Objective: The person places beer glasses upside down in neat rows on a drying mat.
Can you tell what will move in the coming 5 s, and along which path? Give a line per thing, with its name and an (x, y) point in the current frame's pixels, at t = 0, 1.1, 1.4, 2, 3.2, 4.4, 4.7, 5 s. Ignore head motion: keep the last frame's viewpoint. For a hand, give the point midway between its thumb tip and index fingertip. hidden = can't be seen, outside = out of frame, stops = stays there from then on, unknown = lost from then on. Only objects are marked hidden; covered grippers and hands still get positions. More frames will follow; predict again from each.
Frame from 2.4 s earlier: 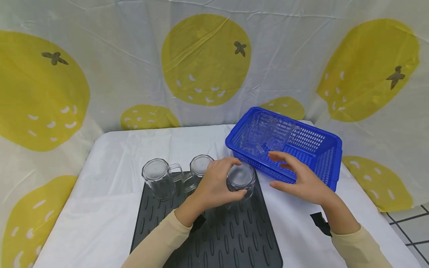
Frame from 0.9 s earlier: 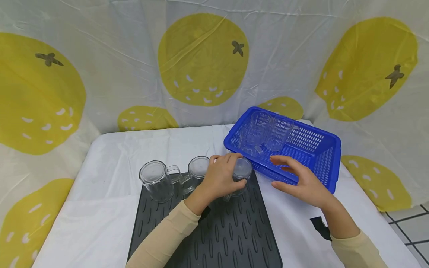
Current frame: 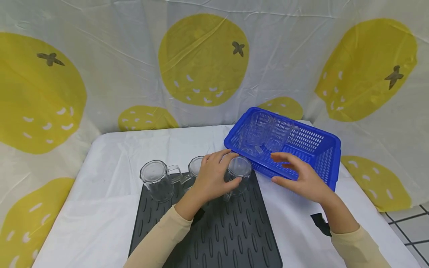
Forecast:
clear glass beer mug: (278, 135) (278, 135) (278, 135) (278, 135) (279, 134) (284, 122) (281, 129) (273, 142)
left hand: (244, 167) (225, 201) (222, 203) (211, 207) (205, 207) (208, 204) (209, 205) (212, 206)
right hand: (278, 168) (290, 123) (291, 118) (289, 120) (291, 119) (301, 101) (300, 110) (296, 125)

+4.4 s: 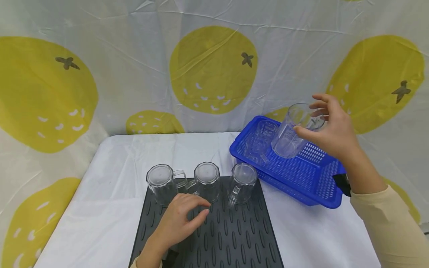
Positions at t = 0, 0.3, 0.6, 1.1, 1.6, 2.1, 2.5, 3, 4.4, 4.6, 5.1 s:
clear glass beer mug: (295, 131) (294, 137) (287, 150) (261, 173) (233, 191) (216, 193) (197, 200) (191, 208) (173, 224) (167, 225) (166, 227)
left hand: (214, 210) (216, 210) (218, 211) (225, 207) (226, 207) (202, 202) (171, 198) (172, 199) (177, 217) (172, 218) (171, 220)
right hand: (310, 111) (309, 120) (306, 134) (277, 161) (241, 182) (240, 184) (229, 199) (216, 213) (212, 221) (222, 211) (239, 199)

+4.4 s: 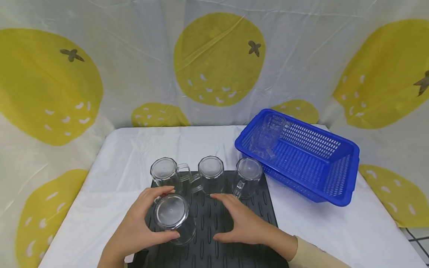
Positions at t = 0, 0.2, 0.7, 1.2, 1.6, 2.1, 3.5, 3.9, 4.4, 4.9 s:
clear glass beer mug: (175, 219) (169, 220) (169, 222) (169, 222) (169, 222) (168, 222) (164, 222) stops
left hand: (179, 213) (174, 213) (174, 215) (174, 216) (174, 217) (173, 216) (193, 216) stops
right hand: (215, 217) (225, 207) (242, 196) (255, 186) (279, 158) (278, 132) (267, 135) (269, 135) (270, 129) (277, 121)

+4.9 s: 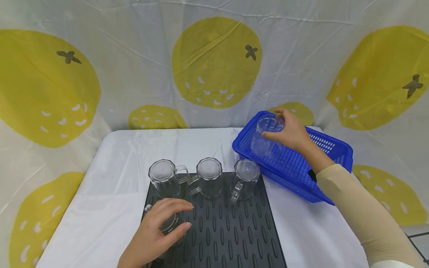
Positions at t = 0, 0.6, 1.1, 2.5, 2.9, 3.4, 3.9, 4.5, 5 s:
clear glass beer mug: (267, 135) (273, 127) (269, 131) (236, 183) (232, 193) (221, 196) (213, 198) (210, 204) (210, 209)
left hand: (195, 218) (197, 218) (198, 218) (215, 203) (217, 208) (198, 204) (182, 197) (205, 201) (214, 203)
right hand: (274, 122) (282, 110) (278, 117) (246, 178) (250, 185) (256, 186) (246, 194) (230, 209) (225, 218)

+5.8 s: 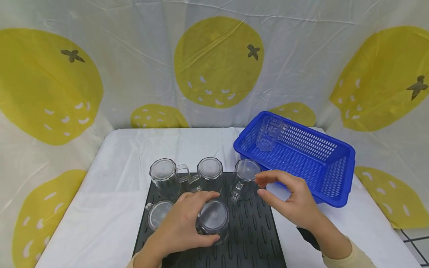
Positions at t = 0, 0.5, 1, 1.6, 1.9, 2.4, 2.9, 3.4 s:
left hand: (224, 216) (225, 218) (225, 218) (224, 217) (223, 219) (215, 213) (197, 202) (197, 200)
right hand: (264, 188) (266, 184) (267, 180) (276, 170) (283, 155) (287, 128) (282, 119) (282, 121)

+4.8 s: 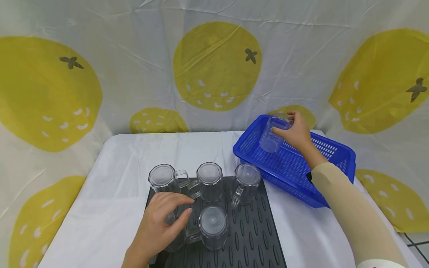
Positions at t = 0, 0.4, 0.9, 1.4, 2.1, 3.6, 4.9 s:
clear glass beer mug: (275, 135) (281, 123) (279, 130) (271, 148) (243, 186) (247, 226) (260, 229)
left hand: (196, 207) (195, 206) (196, 206) (201, 207) (221, 209) (250, 227) (269, 234)
right hand: (286, 120) (293, 110) (298, 114) (293, 131) (272, 170) (259, 230) (289, 217)

